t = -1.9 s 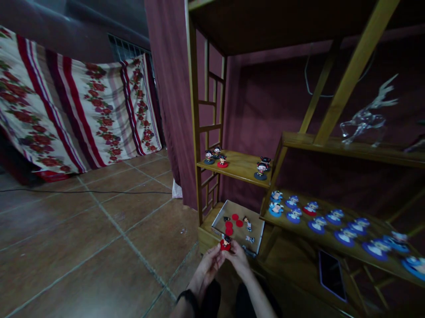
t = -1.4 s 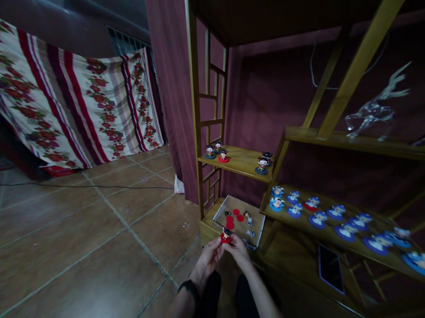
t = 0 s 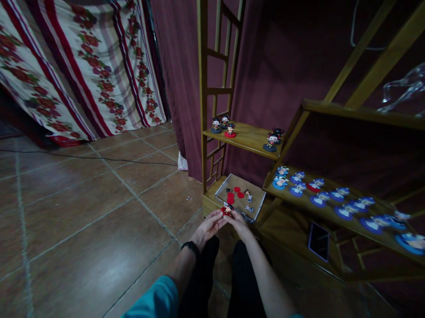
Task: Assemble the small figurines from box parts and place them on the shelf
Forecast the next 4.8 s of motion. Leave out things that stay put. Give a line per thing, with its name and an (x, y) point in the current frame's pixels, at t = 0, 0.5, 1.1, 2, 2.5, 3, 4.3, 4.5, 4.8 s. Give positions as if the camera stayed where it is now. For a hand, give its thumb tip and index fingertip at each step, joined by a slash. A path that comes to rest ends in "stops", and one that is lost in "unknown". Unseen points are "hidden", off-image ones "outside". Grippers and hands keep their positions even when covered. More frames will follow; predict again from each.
small black-haired figurine in red with round red base: (227, 209) (228, 210) (227, 209) (228, 211) (238, 172) (253, 115) (237, 124) stops
left hand: (222, 215)/(223, 213) (222, 214)/(224, 212) (221, 212)/(224, 210) (220, 213)/(222, 207) (215, 209)/(218, 206) (217, 215)/(216, 206) (215, 210)/(216, 205) stops
right hand: (226, 217)/(224, 211) (225, 218)/(224, 211) (224, 216)/(225, 209) (224, 217)/(224, 208) (235, 183)/(235, 172) (244, 124)/(246, 119) (235, 134)/(237, 131) stops

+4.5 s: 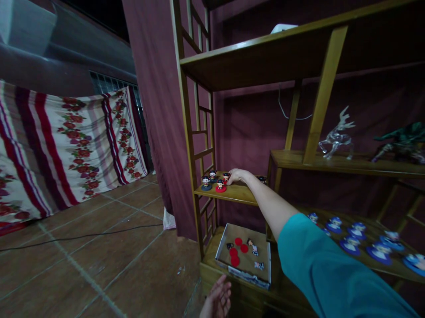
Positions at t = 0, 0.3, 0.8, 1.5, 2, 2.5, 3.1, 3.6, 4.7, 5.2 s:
right hand: (227, 188)/(228, 184) (226, 187)/(227, 183) (225, 186)/(226, 182) (225, 186)/(226, 183) (226, 181)/(227, 175) (219, 194)/(219, 190) (219, 193)/(218, 189) (227, 186)/(228, 181) (223, 184)/(228, 183) (222, 184)/(226, 180)

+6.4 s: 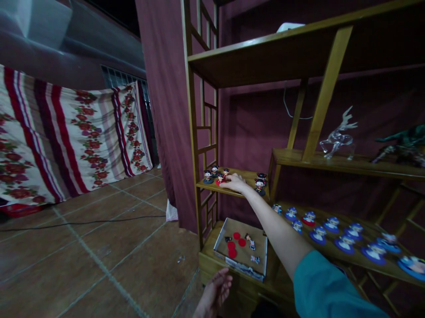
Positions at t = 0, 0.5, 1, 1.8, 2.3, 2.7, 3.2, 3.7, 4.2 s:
left hand: (226, 277)/(227, 270) (225, 278)/(226, 271) (224, 276)/(226, 271) (224, 274)/(225, 270) (223, 276)/(224, 270) (225, 276)/(223, 269) (222, 275)/(219, 267) (218, 277)/(217, 271) (217, 248)/(216, 243)

